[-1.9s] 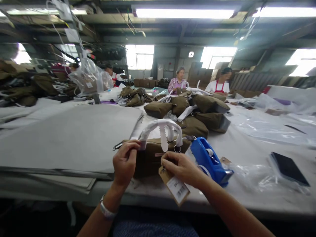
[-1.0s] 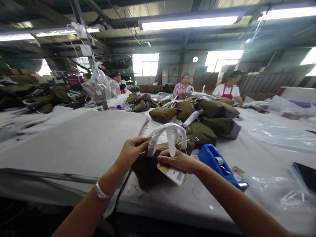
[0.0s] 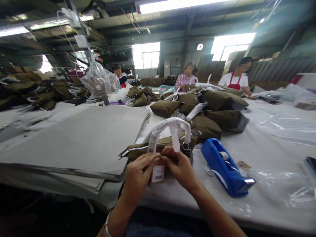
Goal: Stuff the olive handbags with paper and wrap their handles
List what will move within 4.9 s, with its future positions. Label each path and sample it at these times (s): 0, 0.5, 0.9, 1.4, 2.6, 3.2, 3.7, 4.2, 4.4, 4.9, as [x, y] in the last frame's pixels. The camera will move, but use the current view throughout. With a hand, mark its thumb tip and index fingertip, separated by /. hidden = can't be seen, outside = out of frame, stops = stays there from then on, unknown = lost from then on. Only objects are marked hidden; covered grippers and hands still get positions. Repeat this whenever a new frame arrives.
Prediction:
olive handbag with wrapped handles: [158, 157] [157, 156] [156, 154] [156, 153] [153, 154] [154, 153] [156, 157] [161, 155] [165, 165] [163, 161]
brown barcode hang tag: [158, 172] [156, 173] [159, 166] [158, 167] [154, 168] [155, 167] [155, 163] [154, 157] [162, 157] [157, 150]
left hand: [156, 161]/[161, 156] [155, 160]/[159, 155] [153, 158]/[158, 152] [150, 157]/[156, 151] [150, 157]/[152, 157] [150, 157]/[153, 157] [144, 157]/[147, 154] [144, 157]/[128, 145] [139, 151]/[133, 142] [143, 154]/[144, 145]
right hand: [163, 158]/[163, 155] [163, 157]/[157, 155] [165, 155]/[160, 153] [157, 154]/[157, 151] [153, 157]/[155, 154] [155, 158]/[155, 157] [168, 158]/[164, 154] [188, 149]/[197, 136] [187, 143]/[189, 138] [172, 123]/[177, 103]

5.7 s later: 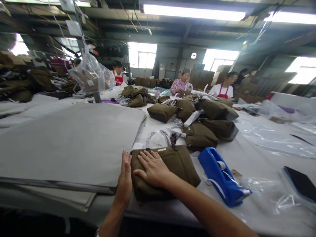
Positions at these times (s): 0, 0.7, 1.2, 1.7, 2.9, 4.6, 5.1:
olive handbag with wrapped handles: [164, 171] [160, 170] [151, 165] [229, 129] [251, 120] stops
olive handbag with wrapped handles and gold charm: hidden hidden hidden hidden hidden [135, 100] [141, 96]
left hand: [127, 160]/[124, 150] [143, 160]/[140, 152] [135, 162]/[129, 151] [234, 157]/[227, 135] [137, 134]/[140, 133] unknown
right hand: [134, 169]/[137, 154] [166, 153]/[166, 144] [193, 158]/[193, 148] [247, 129]/[247, 120] [163, 144]/[159, 143] [138, 99]/[139, 102] [146, 94]/[147, 95]

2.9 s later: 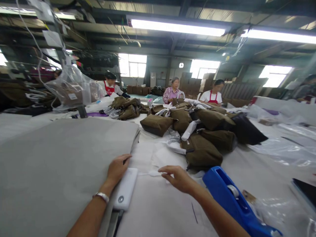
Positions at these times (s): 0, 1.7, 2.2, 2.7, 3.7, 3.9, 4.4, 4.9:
olive handbag with wrapped handles and gold charm: hidden [126, 114] [133, 109] [147, 116] [153, 135] outside outside outside
right hand: [163, 175]/[158, 173] [130, 113]/[132, 115] [139, 107]/[140, 107] [157, 107]/[160, 102] [158, 75]/[159, 83] [158, 120]/[161, 131] [255, 210]/[221, 203] outside

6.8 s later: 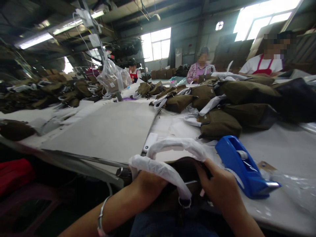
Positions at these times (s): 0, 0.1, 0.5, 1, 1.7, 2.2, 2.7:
olive handbag with wrapped handles and gold charm: [174, 184] [173, 186] [165, 193] [168, 191] [180, 167] [179, 165] [168, 166]
coiled dark shoulder strap: hidden hidden [115, 140] [156, 146] hidden hidden hidden
left hand: [173, 172]/[176, 178] [166, 170]/[169, 171] [113, 143]/[118, 139] unknown
right hand: [198, 163]/[196, 161] [198, 163]/[197, 160] [193, 167]/[191, 164] [198, 169]/[197, 173] [210, 145]/[211, 146] [207, 156]/[196, 153] [188, 174]/[178, 175]

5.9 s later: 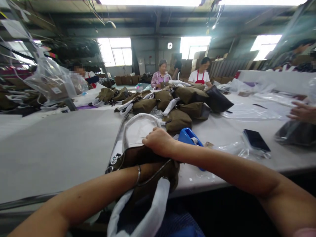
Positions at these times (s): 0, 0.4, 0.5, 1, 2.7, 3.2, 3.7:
olive handbag with wrapped handles and gold charm: [146, 174] [150, 174] [149, 175] [156, 157] [150, 158] stops
right hand: [150, 143]/[150, 145] [149, 144]/[148, 145] [149, 142]/[148, 143] [157, 131]/[156, 133] unknown

